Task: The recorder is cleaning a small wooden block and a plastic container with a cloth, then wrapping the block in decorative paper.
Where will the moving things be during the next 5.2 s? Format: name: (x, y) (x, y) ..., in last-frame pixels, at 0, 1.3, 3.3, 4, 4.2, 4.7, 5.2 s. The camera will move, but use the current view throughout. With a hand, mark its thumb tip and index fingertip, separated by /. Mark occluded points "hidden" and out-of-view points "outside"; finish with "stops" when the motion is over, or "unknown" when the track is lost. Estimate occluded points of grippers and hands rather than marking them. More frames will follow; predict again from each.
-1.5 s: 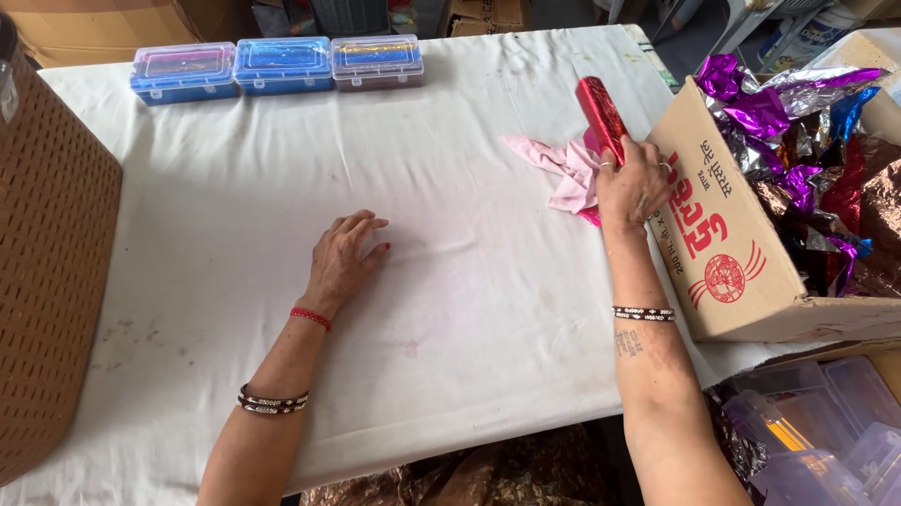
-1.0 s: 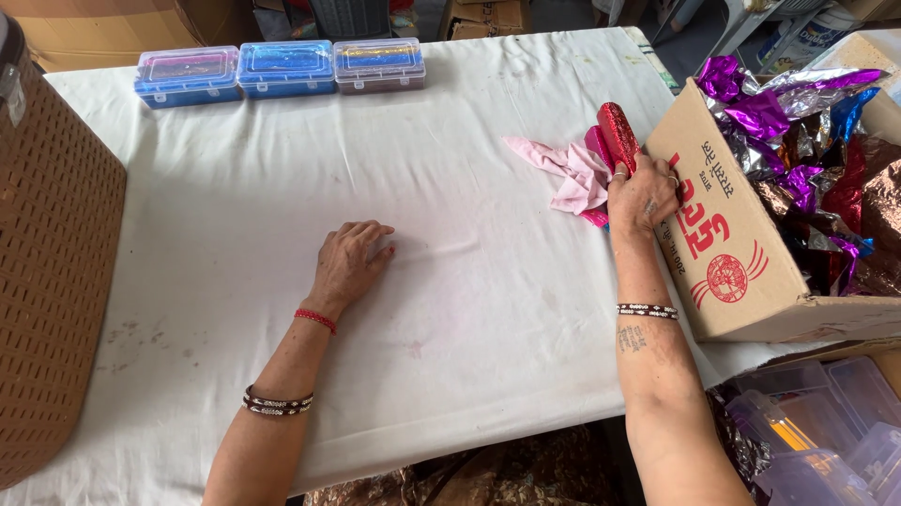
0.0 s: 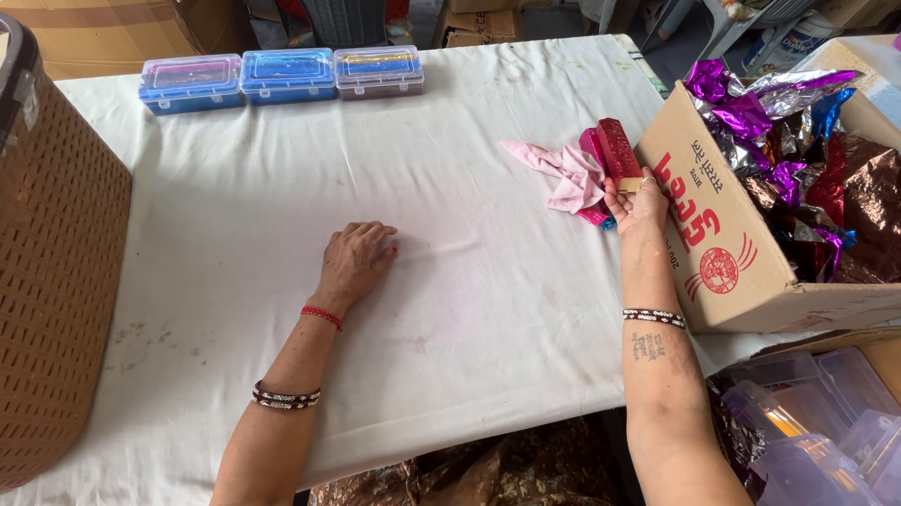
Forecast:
pale pink cloth: (567, 176) (567, 176) (567, 176) (567, 176) (567, 176) (564, 170) (439, 228)
empty translucent plastic container: hidden hidden hidden (411, 207) (409, 208) (415, 210) (445, 216)
left hand: (394, 249)/(393, 236) (388, 250)/(387, 237) (394, 245)/(395, 235) (353, 206)/(353, 188) (374, 219)/(356, 194) (386, 228)/(375, 197) (417, 247)/(408, 214)
right hand: (649, 167)/(624, 171) (637, 209)/(627, 199) unknown

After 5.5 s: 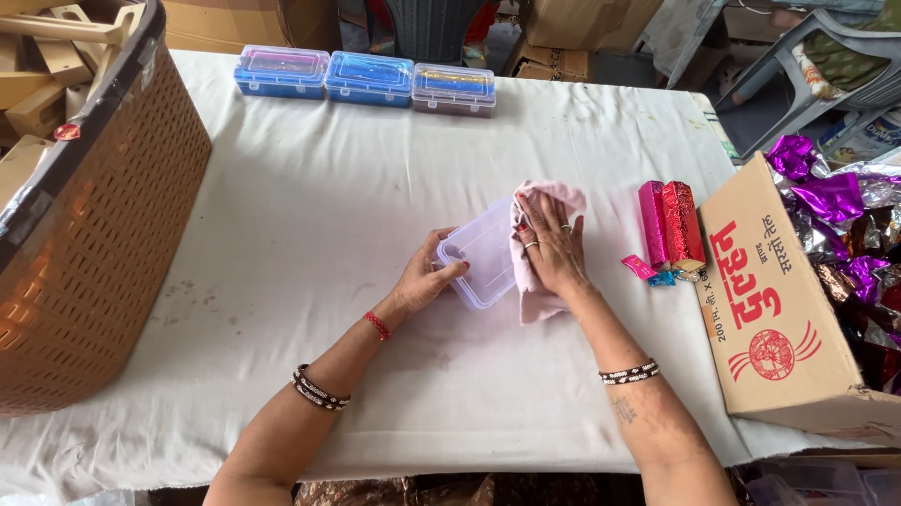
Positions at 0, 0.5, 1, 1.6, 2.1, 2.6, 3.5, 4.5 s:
pale pink cloth: (545, 246) (483, 275) (537, 257) (539, 254) (488, 272) (539, 275) (525, 279) (488, 291)
empty translucent plastic container: (493, 253) (499, 248) (497, 253) (485, 266) (426, 210) (486, 270) (468, 250) (432, 225)
left hand: (465, 266)/(460, 234) (467, 266)/(457, 227) (467, 268)/(461, 234) (458, 252)/(446, 223) (392, 207)/(380, 197) (458, 254)/(454, 235) (438, 240)/(433, 225) (414, 224)/(415, 214)
right hand: (513, 232)/(513, 198) (444, 300)/(434, 256) (539, 223)/(539, 200) (553, 210)/(524, 196) (514, 228)/(494, 206) (554, 214)/(526, 198) (535, 221)/(509, 206) (495, 247)/(466, 232)

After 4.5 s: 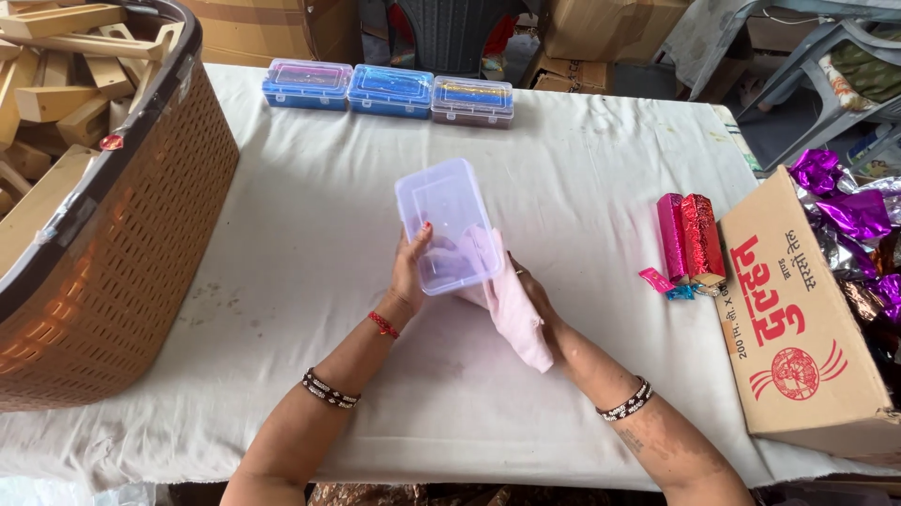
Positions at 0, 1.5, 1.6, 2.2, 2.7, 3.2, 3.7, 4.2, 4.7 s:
pale pink cloth: (504, 292) (551, 245) (572, 238) (577, 251) (503, 251) (572, 224) (531, 242) (578, 241) (538, 238)
empty translucent plastic container: (449, 226) (512, 264) (512, 263) (442, 207) (518, 247) (513, 255) (508, 257) (517, 256) (512, 261)
left hand: (432, 226)/(432, 216) (486, 269)/(470, 234) (488, 269)/(470, 234) (424, 222)/(391, 198) (484, 274)/(465, 225) (488, 267)/(466, 231) (484, 272)/(469, 235) (488, 270)/(471, 227) (492, 278)/(473, 233)
right hand: (512, 249)/(482, 234) (525, 242)/(525, 208) (553, 229)/(554, 205) (570, 276)/(559, 248) (471, 288)/(464, 258) (529, 239)/(534, 201) (479, 278)/(473, 235) (580, 223)/(580, 201) (493, 265)/(486, 233)

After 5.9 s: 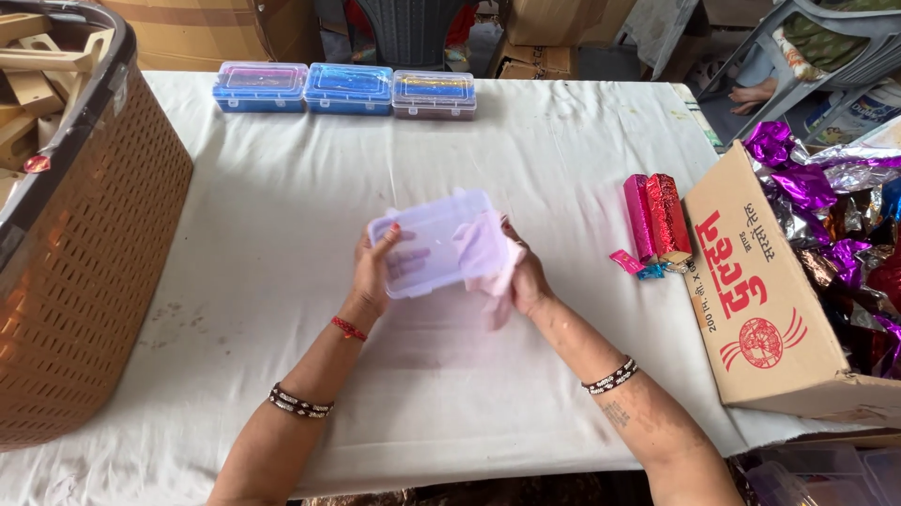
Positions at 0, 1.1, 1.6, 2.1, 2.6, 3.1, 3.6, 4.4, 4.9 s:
pale pink cloth: (490, 263) (482, 263) (530, 216) (470, 242) (474, 249) (512, 232) (510, 249) (484, 247) (521, 248)
empty translucent plastic container: (436, 245) (437, 206) (477, 261) (476, 257) (478, 256) (473, 254) (443, 247) (423, 235) (474, 272)
left hand: (403, 230)/(403, 222) (433, 247)/(423, 217) (454, 269)/(432, 223) (451, 267)/(435, 234) (450, 264)/(433, 239) (451, 261)/(432, 235) (405, 230)/(399, 214) (373, 226)/(379, 225) (421, 239)/(433, 240)
right hand: (510, 223)/(481, 217) (501, 227)/(478, 225) (510, 223)/(519, 201) (445, 274)/(441, 235) (451, 276)/(452, 232) (497, 229)/(501, 194) (512, 221)/(494, 203) (501, 225)/(483, 206) (507, 224)/(484, 213)

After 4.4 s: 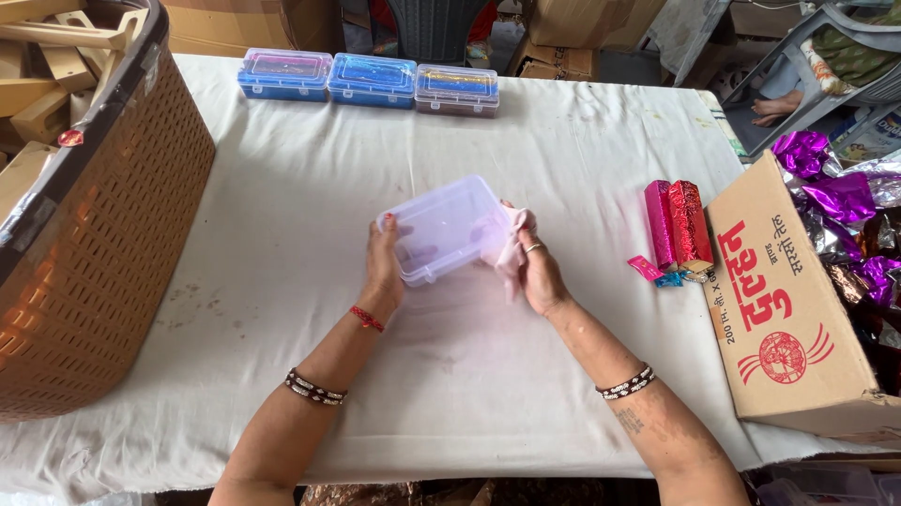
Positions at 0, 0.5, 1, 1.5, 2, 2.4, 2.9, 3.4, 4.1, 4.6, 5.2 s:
pale pink cloth: (507, 245) (544, 248) (521, 256) (516, 255) (541, 246) (513, 261) (498, 273) (542, 246) (539, 233) (470, 247) (470, 246)
empty translucent plastic container: (445, 229) (494, 270) (462, 237) (461, 237) (491, 271) (460, 228) (464, 217) (505, 252) (437, 214) (495, 255) (489, 257)
left hand: (396, 218)/(402, 217) (445, 234)/(455, 235) (407, 217)/(414, 213) (410, 218)/(422, 216) (445, 236)/(457, 236) (408, 220)/(411, 219) (447, 236)/(447, 229) (482, 270)/(474, 249) (418, 226)/(401, 210) (464, 271)/(460, 244) (456, 263)/(456, 238)
right hand: (526, 224)/(507, 204) (531, 223)/(507, 210) (531, 226)/(506, 216) (531, 231)/(501, 219) (528, 231)/(502, 220) (531, 228)/(505, 215) (521, 243)/(489, 248) (507, 242)/(483, 243) (552, 219)/(538, 223) (457, 277)/(451, 241) (453, 289)/(441, 247)

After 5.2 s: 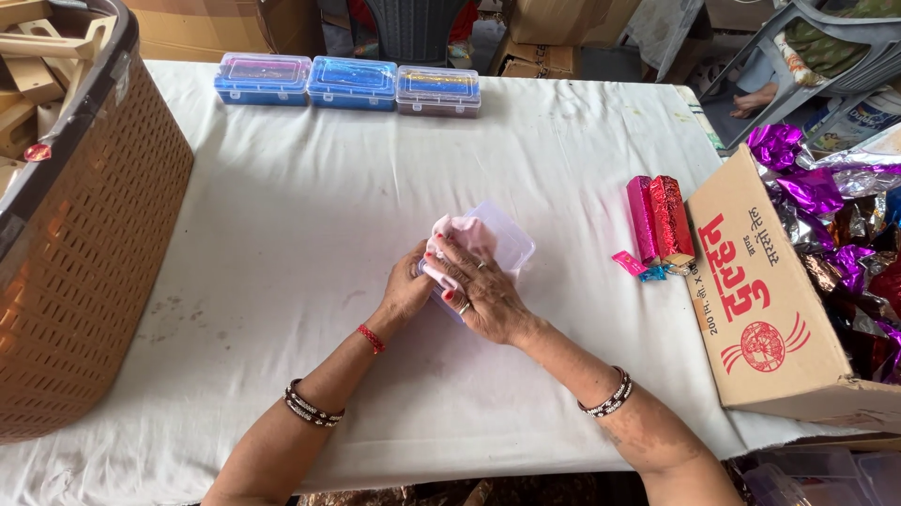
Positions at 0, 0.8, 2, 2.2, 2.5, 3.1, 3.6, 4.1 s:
pale pink cloth: (459, 247) (514, 252) (518, 232) (512, 239) (498, 241) (509, 241) (511, 234) (482, 268)
empty translucent plastic container: (479, 257) (454, 246) (481, 285) (452, 249) (438, 233) (454, 252) (476, 265) (444, 227)
left hand: (445, 265)/(444, 239) (412, 224)/(400, 209) (452, 263)/(451, 253) (425, 237)/(424, 226) (401, 225)/(398, 219) (424, 240)/(419, 226) (440, 250)/(435, 238) (405, 227)/(399, 225)
right hand: (444, 291)/(430, 249) (527, 219)/(507, 208) (539, 212)/(507, 205) (524, 224)/(497, 214) (517, 224)/(491, 216) (522, 226)/(495, 221) (528, 212)/(497, 207) (506, 234)/(481, 224)

